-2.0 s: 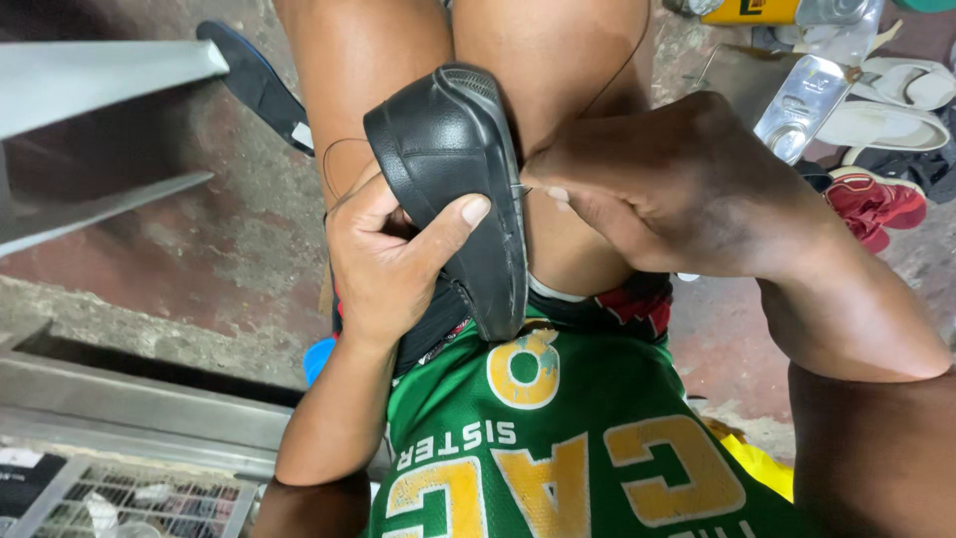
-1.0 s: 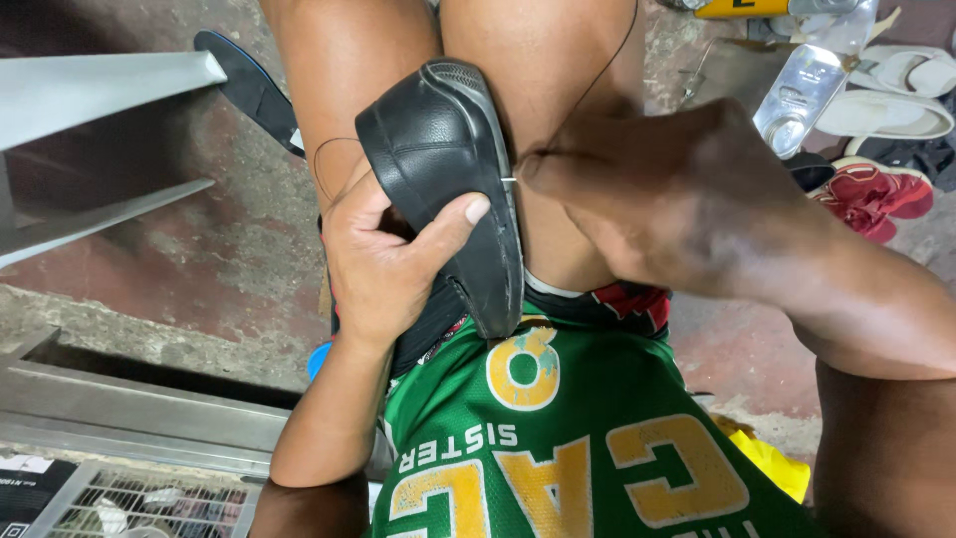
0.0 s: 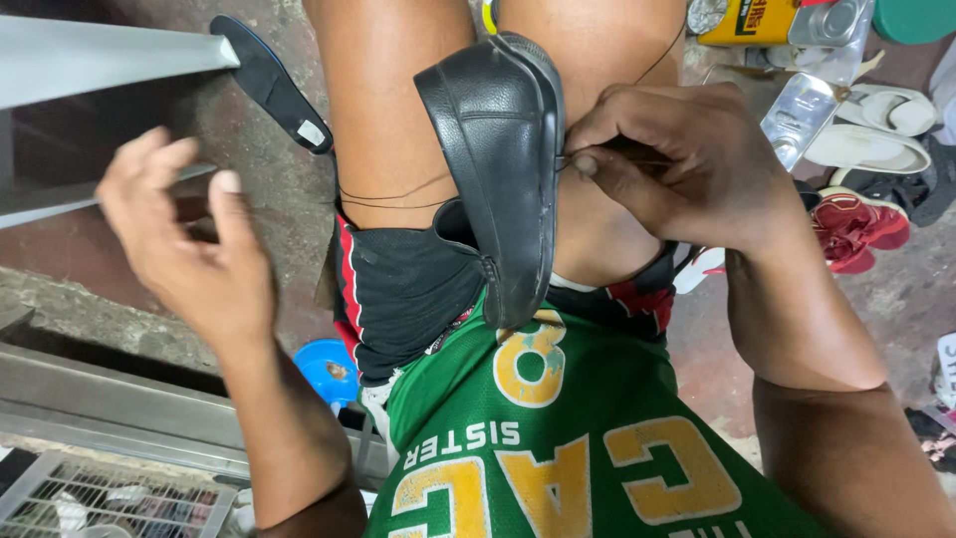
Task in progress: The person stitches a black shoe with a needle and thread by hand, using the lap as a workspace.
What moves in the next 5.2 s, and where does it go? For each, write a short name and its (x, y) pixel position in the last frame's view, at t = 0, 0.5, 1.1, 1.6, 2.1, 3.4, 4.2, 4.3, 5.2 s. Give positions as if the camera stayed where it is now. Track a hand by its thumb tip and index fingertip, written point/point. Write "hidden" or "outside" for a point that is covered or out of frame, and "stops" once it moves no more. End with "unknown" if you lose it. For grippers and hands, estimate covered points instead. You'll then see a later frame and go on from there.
black leather shoe: (496, 167) (488, 168) (470, 171) (478, 159) (477, 171) (477, 99) (506, 148) (512, 144) (461, 152)
wooden-handled stitching awl: (583, 158) (617, 157) (551, 159) (553, 151) hidden (654, 201) hidden hidden (558, 151)
black thread: (391, 197) (411, 204) (645, 50) (639, 59) (661, 64) (557, 188) (585, 94) (587, 96) (536, 128)
left hand: (244, 182)/(227, 169) (326, 171)/(356, 205) (444, 155)/(461, 157) (454, 164)/(453, 189) (439, 169)/(462, 155) (514, 176)/(538, 93) (575, 205)/(540, 50) (578, 204)/(544, 37) (359, 166)/(325, 232)
right hand: (581, 155)/(583, 151) (573, 170)/(566, 155) (566, 171)/(560, 157) (572, 176)/(581, 156) (545, 184)/(635, 164) (577, 210)/(584, 199) (842, 112)/(832, 98) (751, 153)/(739, 123) (486, 192)/(525, 55)

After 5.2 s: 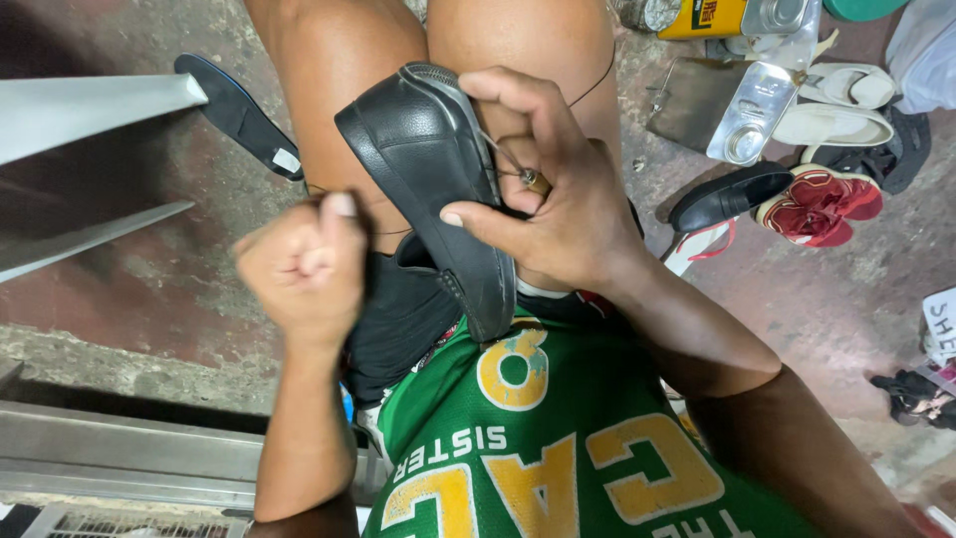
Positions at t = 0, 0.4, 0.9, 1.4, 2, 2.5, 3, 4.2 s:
black leather shoe: (430, 182) (432, 177) (438, 189) (450, 198) (415, 135) (459, 207) (470, 230) (462, 191)
wooden-handled stitching awl: (523, 173) (528, 175) (564, 166) (643, 153) (582, 121) (538, 99) (749, 223) (545, 191)
black thread: (505, 149) (514, 135) (519, 143) (553, 178) (537, 28) (566, 8) (590, 213) hidden
left hand: (338, 201)/(310, 266) (308, 185)/(287, 207) (428, 193)/(427, 185) (444, 220)/(434, 158) (467, 212)/(449, 207) (439, 234)/(435, 168) (442, 196)/(453, 154) (492, 214)/(483, 180)
right hand: (458, 217)/(481, 88) (466, 223)/(500, 78) (503, 235)/(533, 125) (592, 161)/(595, 187) (420, 156)/(459, 159) (501, 120)/(515, 147) (781, 164)/(720, 174) (566, 195)/(539, 179)

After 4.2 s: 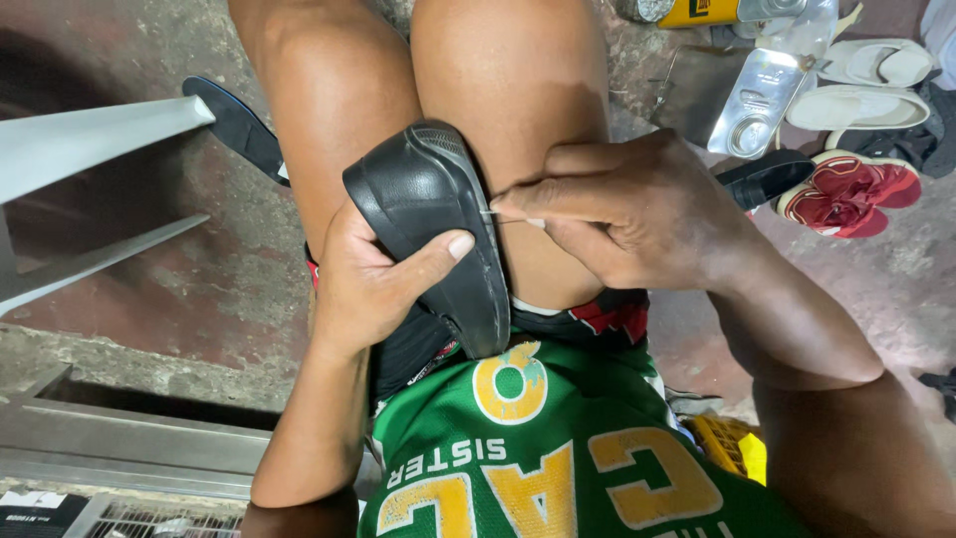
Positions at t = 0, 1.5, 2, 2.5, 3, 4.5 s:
black leather shoe: (433, 217) (441, 234) (447, 219) (444, 222) stops
wooden-handled stitching awl: (515, 215) (489, 230) (558, 191) (551, 186) (495, 209) (501, 190)
black thread: hidden (591, 107) (358, 217) (376, 248) hidden (501, 190)
left hand: (465, 239)/(455, 205) (456, 248)/(450, 218) (236, 236)/(252, 240) (381, 245)/(377, 242) (390, 216)/(417, 203) (406, 219)/(415, 216)
right hand: (538, 218)/(507, 204) (497, 224)/(514, 213) (516, 205)/(518, 198) (519, 200)/(510, 192) (512, 217)/(509, 200) (529, 206)/(612, 185)

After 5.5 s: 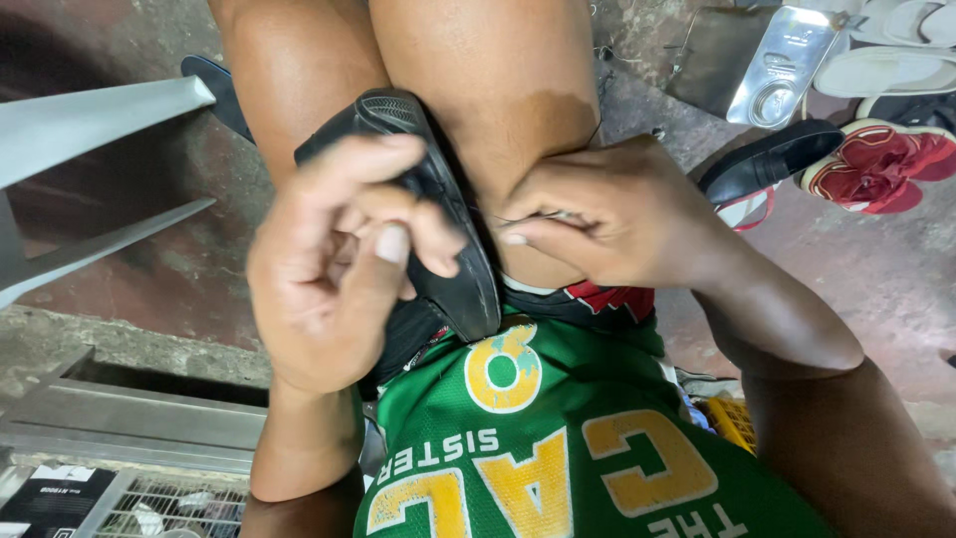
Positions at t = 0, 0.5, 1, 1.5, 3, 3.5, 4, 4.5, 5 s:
black leather shoe: (430, 194) (445, 208) (429, 195) (409, 212) (416, 210) (413, 206) (367, 171) (419, 207) (419, 190)
wooden-handled stitching awl: (556, 218) (598, 133) (577, 163) (555, 197) (489, 173) (530, 171) (547, 178) (560, 183) (572, 188)
black thread: (485, 221) (500, 143) (531, 95) (497, 181) (572, 84) (544, 58) (507, 61) (583, 32) (583, 32)
left hand: (412, 210)/(406, 150) (503, 231)/(425, 101) (501, 222)/(399, 90) (326, 210)/(336, 201) (388, 211)/(369, 236) (424, 212)/(409, 188) (401, 235)/(402, 221) (400, 219)/(387, 164) (439, 200)/(411, 168)
right hand: (513, 236)/(518, 216) (565, 123)/(578, 117) (655, 123)/(646, 82) (501, 213)/(495, 126) (484, 222)/(510, 183) (479, 179)/(494, 196) (357, 200)/(407, 200) (588, 107)/(563, 91) (516, 184)/(485, 156)

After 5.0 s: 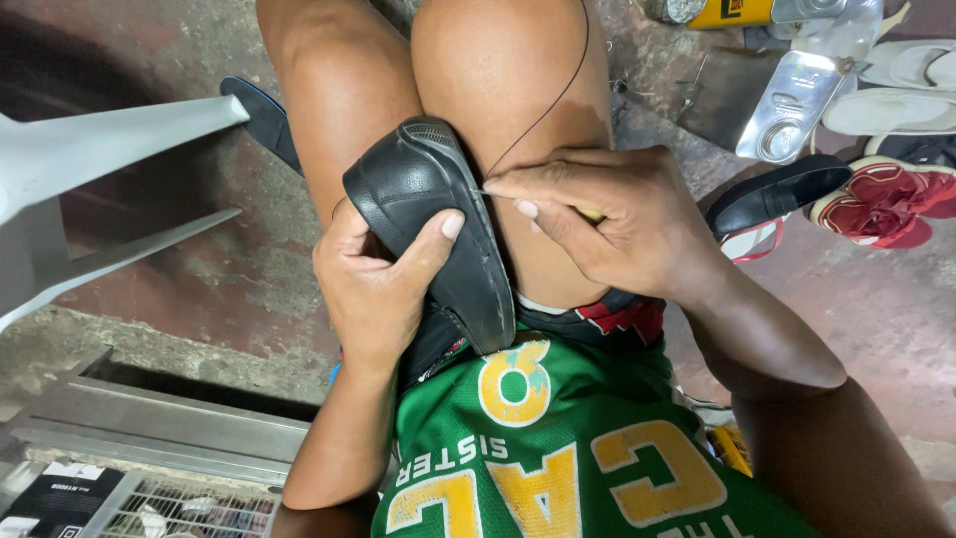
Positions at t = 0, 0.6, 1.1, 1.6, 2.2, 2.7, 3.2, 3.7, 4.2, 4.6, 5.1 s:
black leather shoe: (433, 209) (434, 212) (436, 224) (451, 235) (453, 227) (442, 233) (443, 234) (455, 222) (445, 225) (436, 232) (473, 271)
wooden-handled stitching awl: (575, 211) (494, 188) (479, 199) (534, 193) (544, 184) (537, 194) (495, 205) (504, 194) (554, 181) (592, 172) (506, 261)
black thread: (545, 112) (545, 112) (545, 112) (545, 112) (308, 242) (585, 106) (587, 99) (586, 93) (522, 156) (526, 171) (538, 131)
left hand: (452, 219)/(427, 189) (461, 220)/(440, 196) (462, 227)/(441, 200) (408, 243)/(405, 235) (391, 261)/(378, 236) (322, 222)/(355, 233) (408, 188)/(427, 167) (436, 220)/(440, 222) (428, 230)/(438, 231) (354, 242)/(348, 229) (462, 203)/(453, 186)
right hand: (524, 207)/(496, 181) (528, 189)/(496, 176) (513, 205)/(498, 189) (500, 209)/(508, 200) (498, 196)/(499, 188) (514, 205)/(506, 196) (515, 212)/(507, 198) (517, 203)/(521, 186) (508, 205)/(557, 172) (575, 176)/(631, 169) (518, 266)/(558, 216)

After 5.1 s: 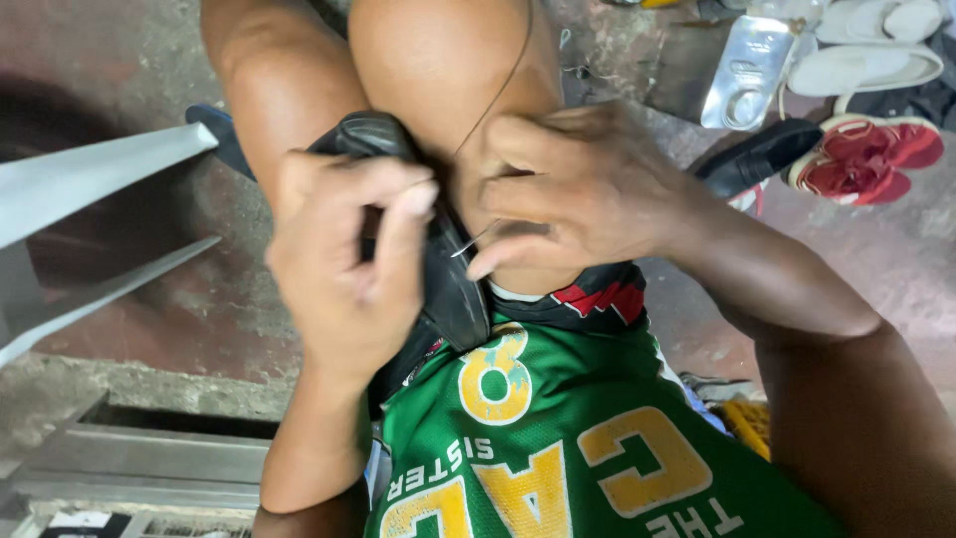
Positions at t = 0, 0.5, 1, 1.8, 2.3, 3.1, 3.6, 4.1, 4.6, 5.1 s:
black leather shoe: (441, 254) (434, 259) (425, 208) (404, 206) (387, 202) (407, 204) (407, 208) (382, 194) (364, 169) (431, 235)
wooden-handled stitching awl: (475, 244) (563, 169) (549, 160) (525, 143) (475, 168) (522, 178) (545, 153) (456, 167) (511, 161) (562, 156)
black thread: (490, 105) (454, 215) (504, 130) (480, 153) (447, 151) (496, 105) (469, 167) (486, 61) (481, 50) (525, 102)
left hand: (419, 183)/(406, 164) (460, 218)/(424, 118) (471, 221)/(377, 104) (300, 204)/(290, 200) (341, 222)/(328, 275) (384, 201)/(383, 181) (374, 212)/(360, 214) (411, 206)/(395, 193) (395, 218)/(393, 217) (420, 187)/(418, 159)
right hand: (487, 247)/(525, 195) (481, 208)/(492, 197) (689, 83)/(690, 67) (504, 161)/(478, 102) (418, 224)/(410, 111) (504, 250)/(477, 97) (484, 169)/(519, 170) (394, 183)/(428, 181) (352, 167)/(401, 166) (581, 90)/(540, 112)

